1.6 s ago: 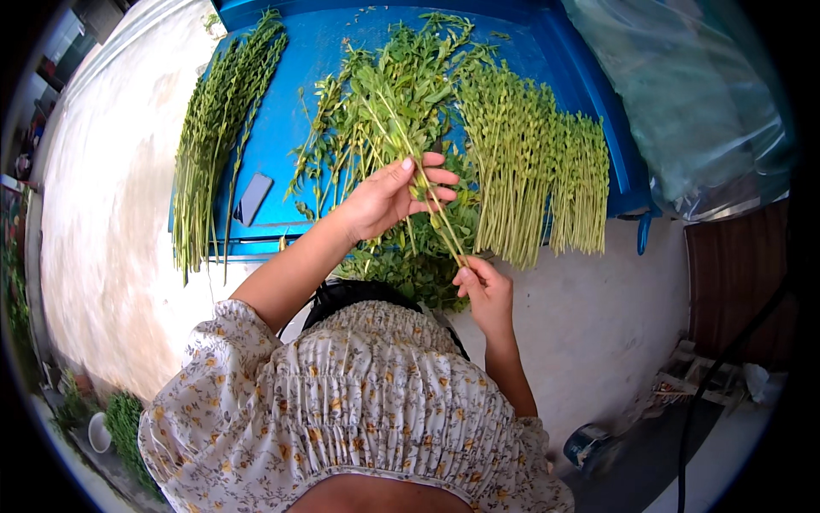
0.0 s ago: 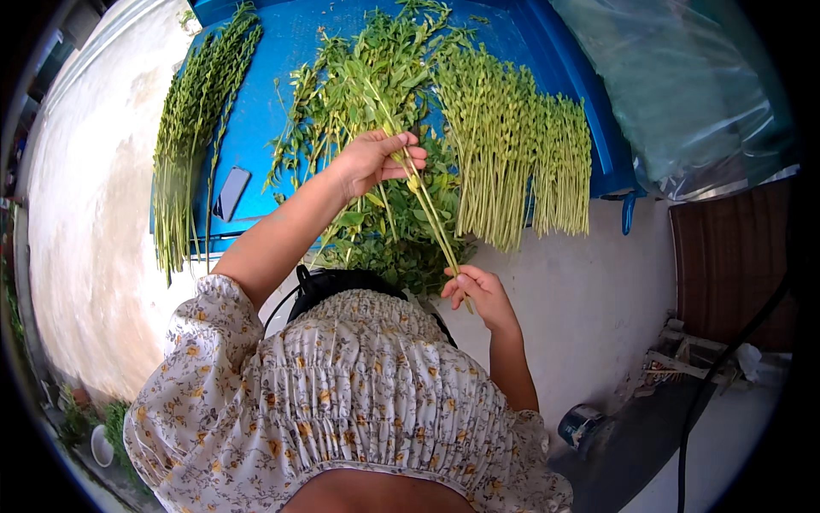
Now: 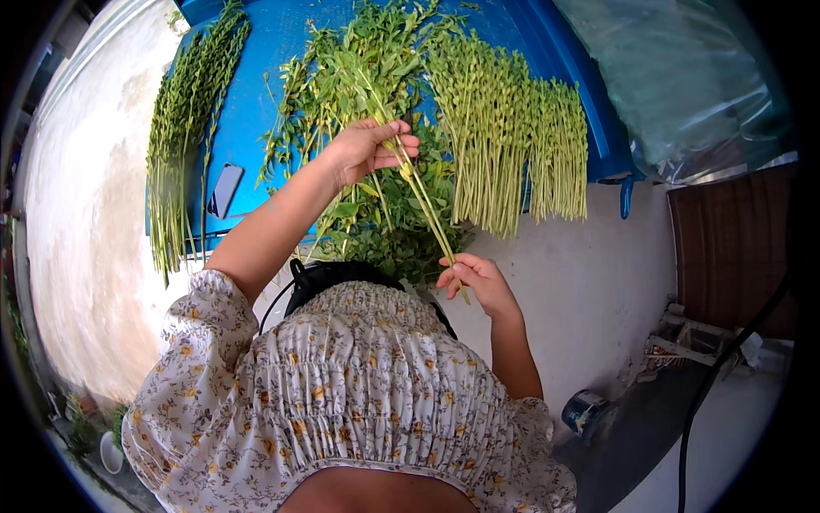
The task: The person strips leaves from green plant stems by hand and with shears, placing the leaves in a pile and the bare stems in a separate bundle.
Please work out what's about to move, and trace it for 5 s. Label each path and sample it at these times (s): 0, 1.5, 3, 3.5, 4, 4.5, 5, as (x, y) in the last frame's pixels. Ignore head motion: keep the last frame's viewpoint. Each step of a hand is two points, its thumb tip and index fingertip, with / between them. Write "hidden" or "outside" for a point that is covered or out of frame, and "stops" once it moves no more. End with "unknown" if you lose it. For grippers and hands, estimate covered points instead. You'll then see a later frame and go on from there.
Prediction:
thin stripped green stems with pods: (407, 173) (516, 143) (537, 168) hidden hidden hidden hidden
leafy green stem with pods: hidden hidden hidden (364, 139) (364, 139) (361, 125) (364, 90)
left hand: (395, 123)/(406, 128) (373, 173)/(377, 184) (310, 256)/(313, 259) (305, 240)/(307, 245) (287, 171)/(287, 170) (299, 187)/(303, 191) (314, 141)/(325, 143)
right hand: (457, 265)/(443, 263) (570, 218)/(556, 220) (537, 217)/(534, 220) (504, 269)/(500, 270) (474, 298)/(470, 298) (393, 217)/(404, 212) (428, 240)/(429, 239)

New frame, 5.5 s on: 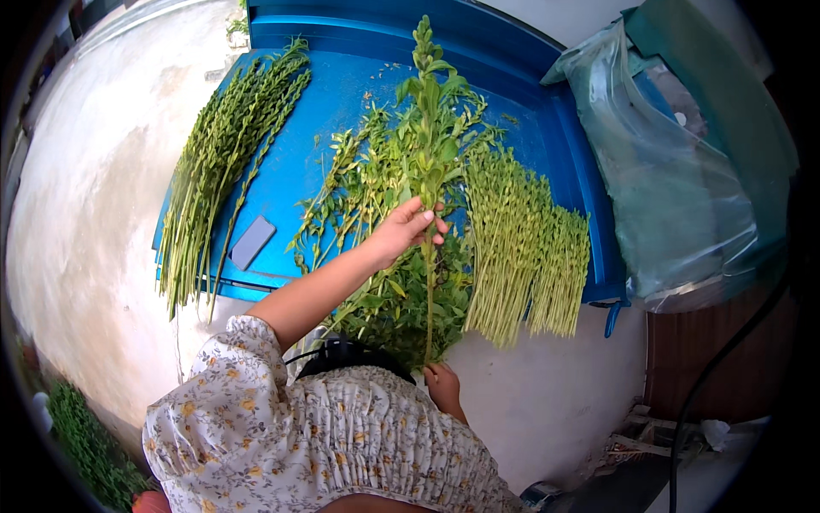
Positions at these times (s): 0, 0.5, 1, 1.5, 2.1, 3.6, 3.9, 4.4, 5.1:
leafy green stem with pods: (428, 192) (496, 241) (494, 249) (503, 257) (520, 271) (526, 256) (517, 256) (514, 256) (527, 266)
left hand: (432, 211)/(440, 208) (489, 267)/(493, 263) (495, 270)/(502, 269) (502, 283)/(503, 281) (511, 286)/(514, 286) (518, 277)/(521, 286) (516, 276)/(525, 277) (515, 268)/(517, 262) (517, 291)/(520, 277)
right hand: (429, 369)/(432, 363) (518, 275)/(516, 264) (499, 321)/(497, 310) (508, 315)/(510, 300) (532, 295)/(536, 290) (549, 284)/(553, 274) (537, 307)/(550, 287) (522, 287)/(526, 277) (534, 298)/(537, 280)

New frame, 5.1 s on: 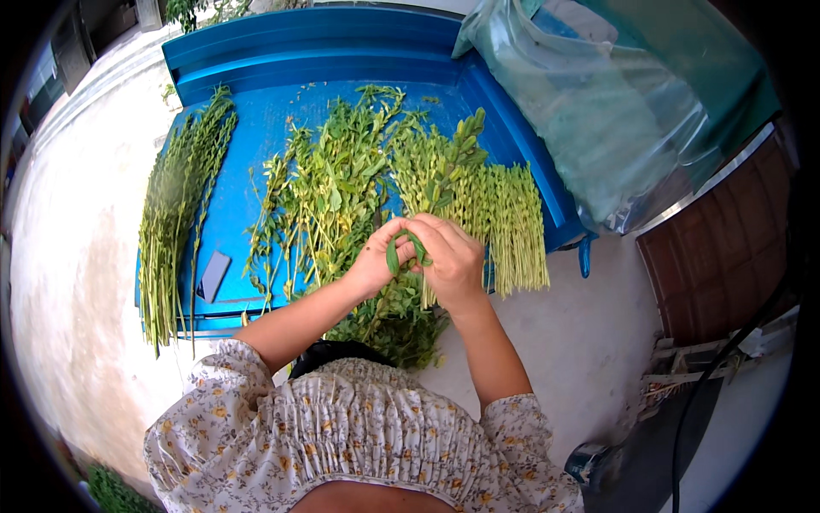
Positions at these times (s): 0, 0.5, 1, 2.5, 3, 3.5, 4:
leafy green stem with pods: (420, 215) (418, 216) (433, 238) (438, 293) (438, 282) (438, 279) (437, 270)
left hand: (419, 243)/(421, 229) (405, 231)/(415, 230) (418, 256)/(423, 259) (421, 310)/(424, 320) (428, 297)/(425, 303) (433, 296)/(424, 301) (431, 287)/(428, 292)
right hand: (428, 242)/(414, 220) (425, 282)/(434, 251) (480, 215)/(489, 207) (511, 250)/(502, 237) (498, 260)/(512, 252) (486, 257)/(497, 255) (470, 270)/(479, 268)

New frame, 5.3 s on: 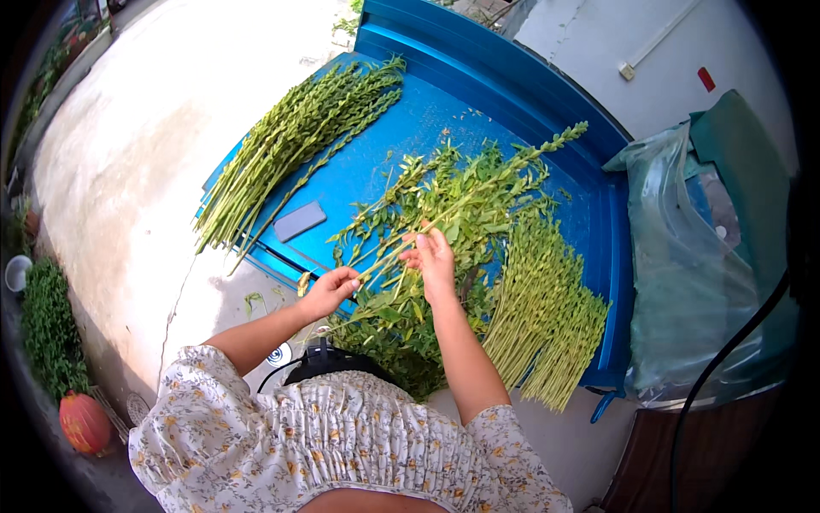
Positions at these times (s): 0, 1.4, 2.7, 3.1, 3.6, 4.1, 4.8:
leafy green stem with pods: (442, 218) (265, 151) hidden hidden hidden hidden hidden
yellow-green leafy stem with pods: hidden hidden (373, 214) (386, 195) (417, 194) (491, 260) (422, 286)
left hand: (357, 281)/(361, 284) (217, 228)/(219, 220) (306, 243)/(310, 239) (372, 225)/(364, 217) (384, 233)/(390, 238) (411, 309)/(416, 319) (375, 334)/(383, 343)
right hand: (422, 235)/(423, 227) (402, 298)/(400, 298) (418, 338)/(414, 337) (433, 383)/(431, 381) (435, 355)/(432, 352) (456, 280)/(475, 248) (383, 337)/(390, 336)

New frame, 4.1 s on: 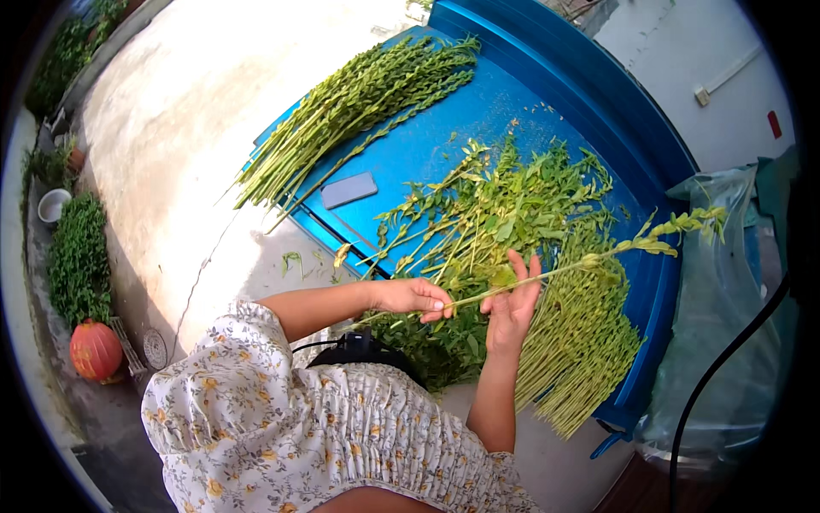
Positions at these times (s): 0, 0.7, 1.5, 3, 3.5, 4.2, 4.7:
yellow-green leafy stem with pods: (538, 276) (459, 292) (487, 310) (537, 342) (534, 343) (529, 354) (524, 344)
left hand: (442, 308)/(445, 319) (398, 328)/(405, 338) (383, 320)/(395, 317) (475, 342)/(472, 348) (466, 341)/(465, 346) (461, 344)/(460, 349) (470, 334)/(473, 345)
right hand: (497, 290)/(523, 258) (406, 333)/(414, 333) (507, 311)/(526, 284) (430, 408)/(436, 402) (502, 346)/(521, 340) (514, 357)/(541, 343) (435, 371)/(453, 345)

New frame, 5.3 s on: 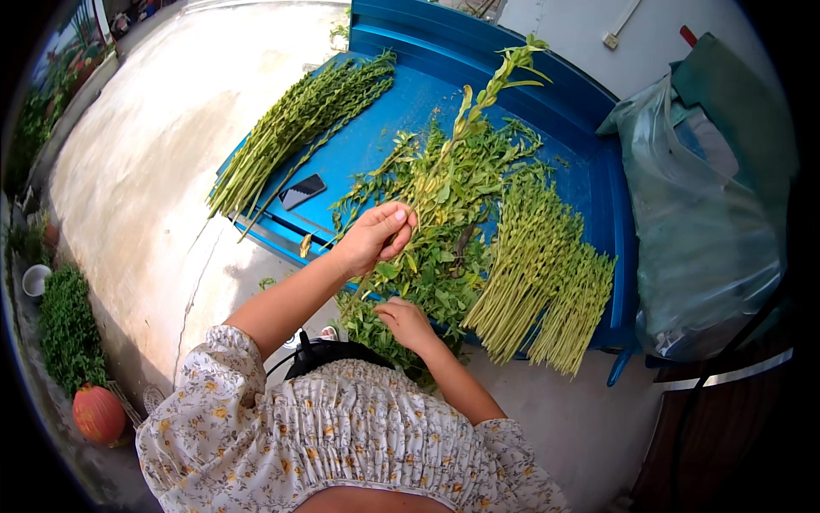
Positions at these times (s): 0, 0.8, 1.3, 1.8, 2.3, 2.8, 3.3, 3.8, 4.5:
yellow-green leafy stem with pods: (433, 169) (434, 205) (449, 223) (442, 226) (451, 235) (439, 230) (439, 237) (432, 237) (432, 249)
left hand: (404, 209)/(413, 224) (417, 225)/(422, 224) (419, 235)/(428, 244) (416, 237)/(417, 255) (421, 256)/(420, 259) (421, 244)/(426, 237) (429, 245)/(434, 239) (417, 240)/(422, 242) (427, 265)/(430, 261)
right hand: (382, 308)/(382, 299) (442, 226)/(442, 222) (447, 225)/(454, 210) (417, 286)/(423, 276) (441, 240)/(444, 251) (439, 247)/(444, 246) (449, 242)/(447, 246) (462, 255)/(460, 246) (441, 255)/(439, 252)

